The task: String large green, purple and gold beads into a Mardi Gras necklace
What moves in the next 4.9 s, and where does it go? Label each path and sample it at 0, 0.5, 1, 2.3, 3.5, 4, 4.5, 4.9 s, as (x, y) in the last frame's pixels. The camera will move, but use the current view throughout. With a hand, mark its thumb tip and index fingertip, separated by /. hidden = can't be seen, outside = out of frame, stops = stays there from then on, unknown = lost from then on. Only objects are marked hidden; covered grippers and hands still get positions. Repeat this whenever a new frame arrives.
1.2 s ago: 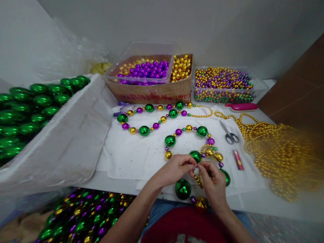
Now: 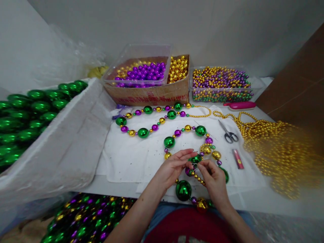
left hand: (189, 162)/(193, 152) (196, 173)/(196, 166) (196, 168)/(194, 169) (201, 171)/(199, 172) (196, 162)/(197, 164) (193, 156)/(194, 159) (189, 160)/(190, 164) (179, 177)/(176, 185)
right hand: (199, 165)/(198, 168) (200, 164)/(199, 168) (200, 165)/(200, 169) (201, 168)/(200, 173) (197, 165)/(198, 168) (200, 160)/(197, 164) (207, 161)/(207, 160) (217, 156)/(221, 158)

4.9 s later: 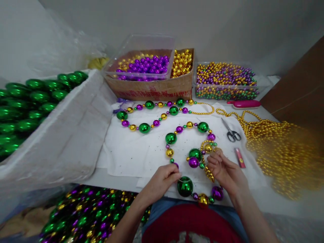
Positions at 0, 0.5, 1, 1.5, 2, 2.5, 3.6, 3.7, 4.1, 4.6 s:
large green, purple and gold bead necklace: (195, 157) (193, 159) (194, 158) (194, 158) (193, 157) (195, 153) (197, 163) stops
left hand: (181, 173)/(177, 181) (172, 163)/(171, 176) (175, 162)/(172, 175) (172, 162)/(168, 176) (172, 159)/(170, 171) (153, 132)/(150, 150) (200, 159)/(196, 163) (198, 156)/(194, 161) (195, 152)/(194, 156) (192, 156)/(193, 156)
right hand: (220, 154)/(224, 156) (214, 157)/(219, 161) (211, 160)/(216, 166) (204, 168)/(208, 174) (200, 169)/(204, 174) (218, 147)/(224, 154) (200, 146)/(199, 149) (201, 146)/(197, 145) (199, 153)/(200, 159) (197, 157)/(191, 157)

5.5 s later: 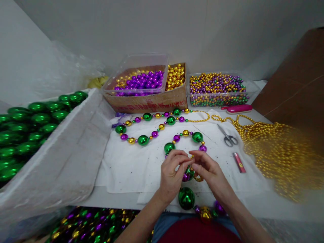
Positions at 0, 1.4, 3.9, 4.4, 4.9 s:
large green, purple and gold bead necklace: (189, 172) (181, 170) (175, 153) (177, 150) (177, 150)
left hand: (189, 161)/(192, 162) (165, 177)/(163, 189) (116, 147)/(117, 143) (197, 180)/(197, 175) (177, 190)/(176, 194)
right hand: (193, 164)/(191, 157) (199, 170)/(203, 173) outside (257, 148)/(257, 151) (253, 155)/(251, 158)

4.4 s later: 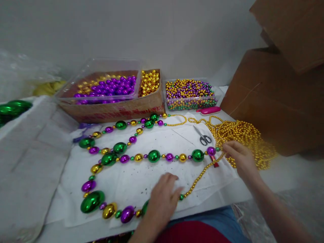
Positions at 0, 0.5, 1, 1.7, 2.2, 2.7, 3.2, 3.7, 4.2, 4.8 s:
large green, purple and gold bead necklace: (153, 158) (153, 158) (155, 156) (142, 157) (138, 159) (138, 159) (138, 160) (135, 160) (128, 151) (148, 173)
black-handled scissors: (203, 136) (203, 136) (203, 136) (202, 136) (202, 136) (210, 127) (232, 133) (228, 207) (232, 200) (227, 204)
left hand: (175, 185)/(176, 180) (155, 201)/(155, 206) (216, 174)/(216, 172) (201, 168)/(199, 173) (198, 175)/(199, 179) (204, 182)/(203, 188) (197, 169)/(196, 174) (180, 140)/(178, 143) (131, 78)/(128, 79) (199, 165)/(194, 169)
right hand: (222, 145)/(223, 148) (221, 152)/(220, 155) (213, 167)/(212, 171) (200, 133)/(198, 132) (201, 138)/(203, 136) (206, 129)/(206, 126) (231, 129)/(226, 125) (227, 220)/(211, 208) (230, 201)/(217, 194) (231, 226)/(221, 202)

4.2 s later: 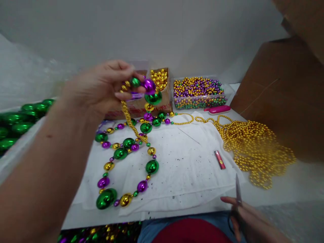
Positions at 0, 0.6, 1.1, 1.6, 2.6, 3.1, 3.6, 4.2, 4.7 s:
large green, purple and gold bead necklace: (135, 148) (153, 169) (153, 169) (154, 169) (153, 169) (152, 169) (152, 171) (151, 172) (148, 173)
black-handled scissors: (238, 204) (233, 206) (231, 201) (230, 200) (206, 139) stops
red lighter: (220, 159) (220, 159) (220, 159) (220, 159) (220, 159) (220, 159) (220, 159) (225, 161) (202, 170)
left hand: (137, 77)/(134, 79) (203, 165)/(199, 168) (212, 175)/(206, 177) (212, 174)/(206, 177) (205, 177)/(204, 180) (209, 177)/(208, 180) (201, 176)/(203, 173) (192, 173)/(197, 164) (177, 174)/(179, 169)
right hand: (236, 204)/(222, 196) (236, 230)/(226, 205) (237, 222)/(224, 201) (230, 216)/(220, 199) (204, 141)/(205, 136) (217, 186)/(220, 194) (232, 164)/(232, 161) (218, 164)/(215, 158) (193, 176)/(193, 169)

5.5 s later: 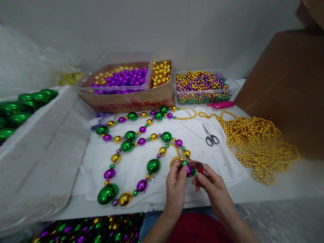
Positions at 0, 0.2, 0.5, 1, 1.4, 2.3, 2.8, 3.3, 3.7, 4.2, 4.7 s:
large green, purple and gold bead necklace: (153, 165) (154, 166) (155, 166) (155, 166) (155, 165) (157, 165) (154, 165) (151, 168) (149, 169) (138, 156) (138, 173)
red lighter: (200, 170) (206, 167) (209, 165) (206, 175) (203, 174) (201, 170) (216, 166) (228, 163) stops
left hand: (187, 166)/(188, 163) (190, 168)/(193, 166) (195, 169)/(197, 172) (194, 172)/(194, 173) (193, 171)/(193, 172) (192, 170)/(191, 171) (186, 167)/(188, 167) (187, 171)/(188, 169) (179, 175)/(182, 163) (175, 164)/(169, 141) (129, 199)/(135, 185)
right hand: (199, 173)/(193, 163) (208, 165)/(200, 161) (208, 166)/(205, 168) (205, 164)/(201, 177) (202, 164)/(203, 173) (204, 162)/(202, 168) (214, 154)/(213, 152) (199, 177)/(192, 164) (189, 168)/(186, 154) (181, 140)/(180, 129) (166, 94)/(168, 77)

